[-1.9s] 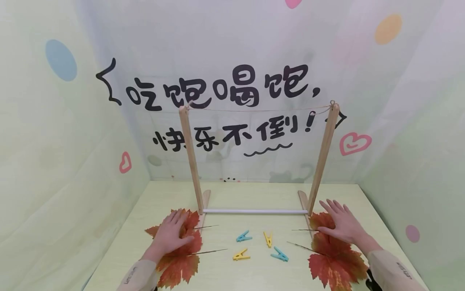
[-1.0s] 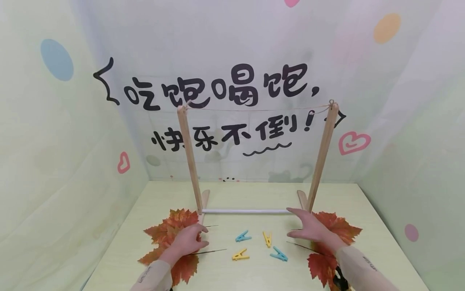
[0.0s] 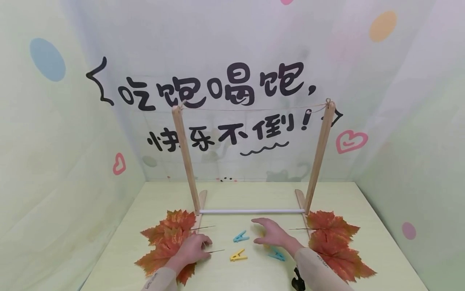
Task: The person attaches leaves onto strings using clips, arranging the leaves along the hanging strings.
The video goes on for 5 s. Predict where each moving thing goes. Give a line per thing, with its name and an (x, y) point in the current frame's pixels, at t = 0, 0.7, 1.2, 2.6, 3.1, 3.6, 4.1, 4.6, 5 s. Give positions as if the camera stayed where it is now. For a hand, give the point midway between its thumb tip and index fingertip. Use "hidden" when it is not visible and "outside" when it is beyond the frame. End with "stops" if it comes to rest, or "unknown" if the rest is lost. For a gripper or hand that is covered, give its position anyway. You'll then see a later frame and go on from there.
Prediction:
orange-red maple leaf: (167, 259) (167, 258) (163, 257) (166, 246) (176, 238) (181, 224) (191, 209) (199, 184) (201, 170)
blue clothes peg: (240, 237) (240, 237) (240, 237) (242, 236) (247, 220) (250, 213) (253, 212) (256, 211) (260, 209)
left hand: (205, 249) (202, 251) (199, 245) (198, 222) (201, 208) (202, 193) (203, 173) (198, 145) (197, 131)
right hand: (245, 229) (240, 231) (239, 231) (240, 234) (244, 219) (248, 211) (251, 211) (253, 209) (257, 208)

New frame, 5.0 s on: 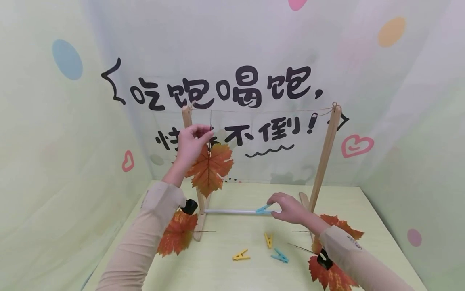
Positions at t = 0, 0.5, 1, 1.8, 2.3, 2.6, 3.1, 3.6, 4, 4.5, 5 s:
orange-red maple leaf: (210, 167) (214, 165) (217, 164) (219, 162) (219, 162) (218, 161) stops
blue clothes peg: (264, 209) (265, 206) (266, 190) (262, 145) (250, 121) (244, 112) (237, 107) (224, 107) (220, 106) (217, 108) (216, 108)
right hand: (261, 208) (263, 204) (264, 188) (260, 144) (249, 120) (243, 112) (235, 107) (223, 106) (220, 105) (217, 106) (216, 107)

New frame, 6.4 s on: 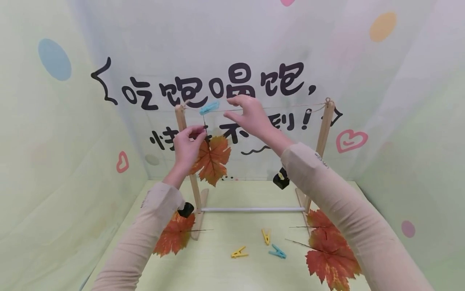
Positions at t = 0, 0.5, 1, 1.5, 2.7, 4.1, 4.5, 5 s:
orange-red maple leaf: (174, 234) (174, 234) (174, 234) (174, 234) (174, 234) (170, 226) (169, 222) (170, 219)
left hand: (198, 130) (199, 142) (198, 159) (197, 180) (197, 216) (200, 229) (197, 221) (197, 210)
right hand: (218, 108) (233, 126) (247, 149) (253, 168) (248, 208) (245, 228) (239, 233) (236, 239)

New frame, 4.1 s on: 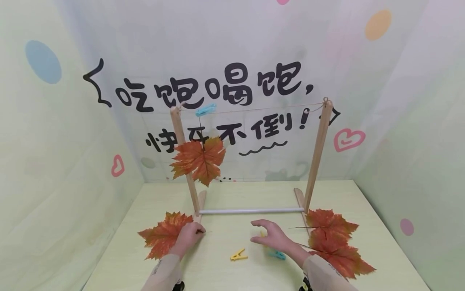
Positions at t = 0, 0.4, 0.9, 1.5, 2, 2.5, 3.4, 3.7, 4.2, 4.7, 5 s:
orange-red maple leaf: (166, 234) (164, 230) (166, 228) (180, 227) (186, 230) (194, 233) (208, 227) (215, 223) (225, 210) (225, 184) (225, 173)
yellow clothes peg: (238, 256) (238, 256) (238, 256) (238, 255) (238, 256) (239, 255) (251, 230) (251, 218) (253, 187) (262, 164) (260, 159)
left hand: (198, 232) (195, 224) (195, 212) (202, 206) (204, 204) (204, 199) (214, 188) (221, 182) (227, 170) (226, 145) (224, 131)
right hand: (243, 230) (238, 235) (235, 242) (233, 251) (233, 253) (234, 252) (247, 227) (248, 216) (252, 186) (259, 164) (259, 157)

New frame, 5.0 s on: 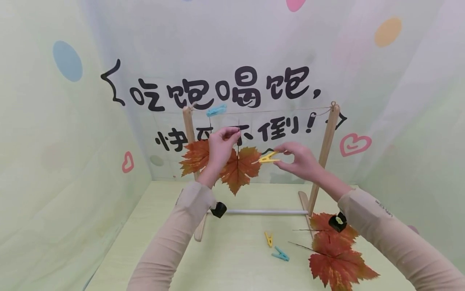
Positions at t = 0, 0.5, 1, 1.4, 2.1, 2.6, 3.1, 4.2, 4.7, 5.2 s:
orange-red maple leaf: (238, 168) (239, 163) (241, 160) (241, 159) (241, 157) (242, 157) (241, 157) (239, 160) stops
yellow clothes peg: (268, 158) (264, 151) (260, 126) (254, 112) (250, 108) (246, 110) stops
left hand: (233, 131) (233, 124) (233, 121) (232, 121) (233, 120) (232, 120) (232, 120) (228, 124) (235, 134) (248, 152)
right hand: (267, 158) (261, 149) (257, 125) (252, 113) (247, 107) (243, 108) (242, 110) (252, 111) (272, 128) (290, 155)

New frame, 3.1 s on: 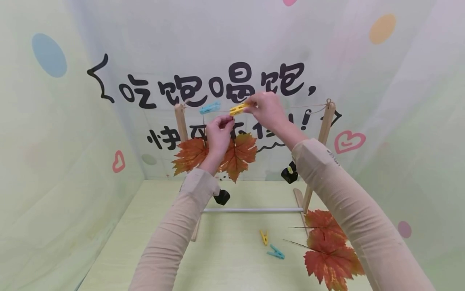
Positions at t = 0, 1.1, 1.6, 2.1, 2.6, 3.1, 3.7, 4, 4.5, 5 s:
left hand: (226, 118) (222, 122) (229, 132) (243, 150) (262, 179) (277, 201) (286, 212) (288, 225) (292, 238) (288, 244)
right hand: (236, 107) (246, 109) (267, 127) (286, 153) (300, 179) (309, 195) (309, 204) (310, 208) (309, 213) (310, 217)

